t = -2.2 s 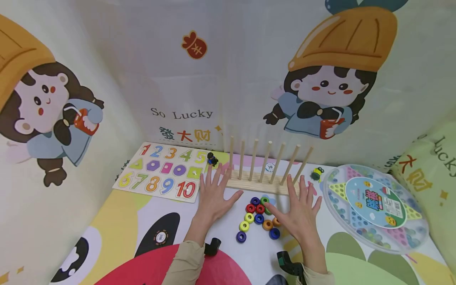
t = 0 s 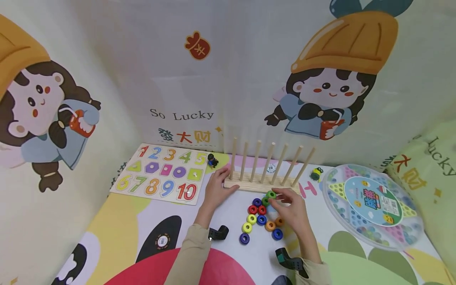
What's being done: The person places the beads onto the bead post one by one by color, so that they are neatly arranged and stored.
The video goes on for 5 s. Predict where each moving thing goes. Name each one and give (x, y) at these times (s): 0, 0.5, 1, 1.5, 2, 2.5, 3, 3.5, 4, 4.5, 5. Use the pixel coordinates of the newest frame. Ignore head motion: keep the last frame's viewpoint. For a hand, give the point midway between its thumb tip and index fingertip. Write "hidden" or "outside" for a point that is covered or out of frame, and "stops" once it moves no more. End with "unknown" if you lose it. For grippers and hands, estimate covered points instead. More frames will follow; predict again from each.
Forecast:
green bead: (271, 195) (253, 150) (238, 136) (237, 138) (231, 178) stops
green bead: (266, 201) (266, 201) (266, 201) (266, 201) (266, 201) (266, 201) (266, 201) (266, 201) (263, 186) (254, 160) (249, 147)
right hand: (271, 196) (253, 152) (237, 136) (235, 138) (248, 144) (265, 177) (266, 199) (266, 203) (264, 188) (255, 162) (250, 149)

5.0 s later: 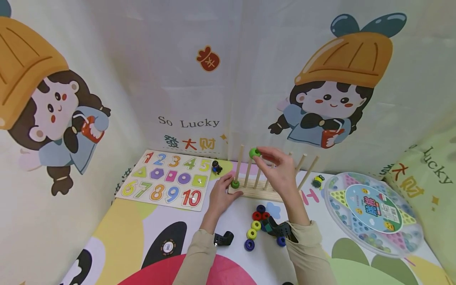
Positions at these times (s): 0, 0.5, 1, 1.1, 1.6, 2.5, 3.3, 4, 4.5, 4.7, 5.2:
green bead: (254, 153) (245, 142) (243, 143) (240, 150) (236, 181) stops
purple bead: (261, 209) (261, 209) (261, 209) (261, 209) (261, 209) (261, 207) (261, 193) (259, 157) (255, 146) (253, 146) (245, 185)
right hand: (257, 155) (245, 142) (243, 143) (243, 143) (263, 166) (260, 207) (260, 195) (260, 159) (254, 145) (253, 146) (253, 157)

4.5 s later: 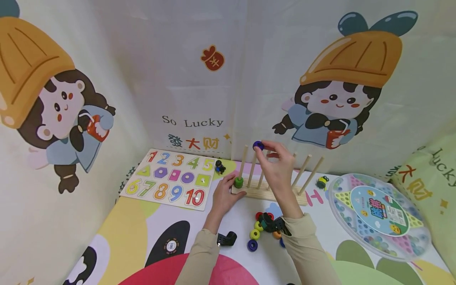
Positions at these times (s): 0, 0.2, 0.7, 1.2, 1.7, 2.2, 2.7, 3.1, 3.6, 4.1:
purple bead: (259, 146) (257, 146) (248, 186) stops
purple bead: (252, 245) (252, 245) (252, 245) (252, 245) (252, 245) (252, 245) (252, 245) (251, 247) (255, 230) (259, 196)
right hand: (258, 146) (257, 147) (257, 157) (265, 188) (268, 222) (256, 243) (251, 250) (251, 253) (256, 235) (261, 200)

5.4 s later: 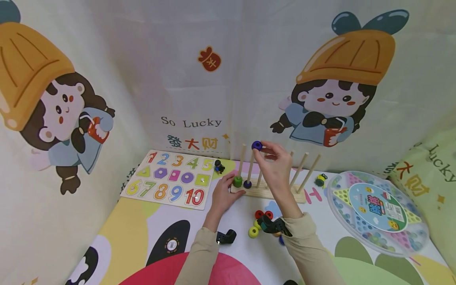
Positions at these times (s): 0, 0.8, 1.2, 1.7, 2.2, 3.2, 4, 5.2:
purple bead: (257, 146) (248, 181) stops
red bead: (269, 215) (269, 215) (269, 215) (269, 215) (270, 213) (273, 160) (266, 150) (258, 186)
right hand: (257, 147) (267, 159) (275, 183) (270, 210) (268, 214) (275, 161) (269, 145) (256, 211)

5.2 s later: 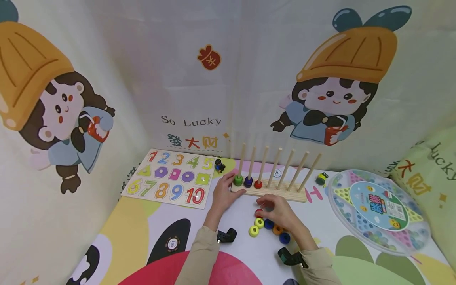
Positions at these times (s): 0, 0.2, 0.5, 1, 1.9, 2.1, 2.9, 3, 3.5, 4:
red bead: (259, 213) (259, 212) (261, 210) (267, 197) (272, 148) (271, 142) (259, 181) stops
right hand: (256, 210) (258, 209) (259, 213) (267, 200) (274, 150) (272, 143) (276, 149) (278, 153) (289, 182) (288, 219)

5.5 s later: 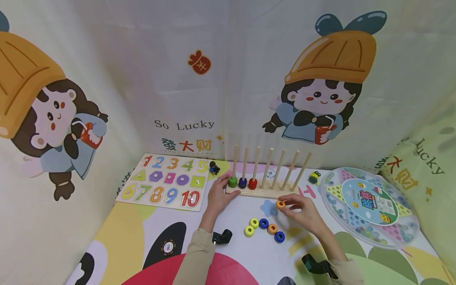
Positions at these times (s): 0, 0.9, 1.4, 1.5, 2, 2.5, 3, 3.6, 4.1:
orange bead: (281, 204) (280, 174) (279, 152) (277, 149) (274, 147) (262, 186) stops
right hand: (280, 207) (281, 176) (281, 154) (280, 151) (274, 148) (275, 150) (280, 179) (276, 217) (270, 229)

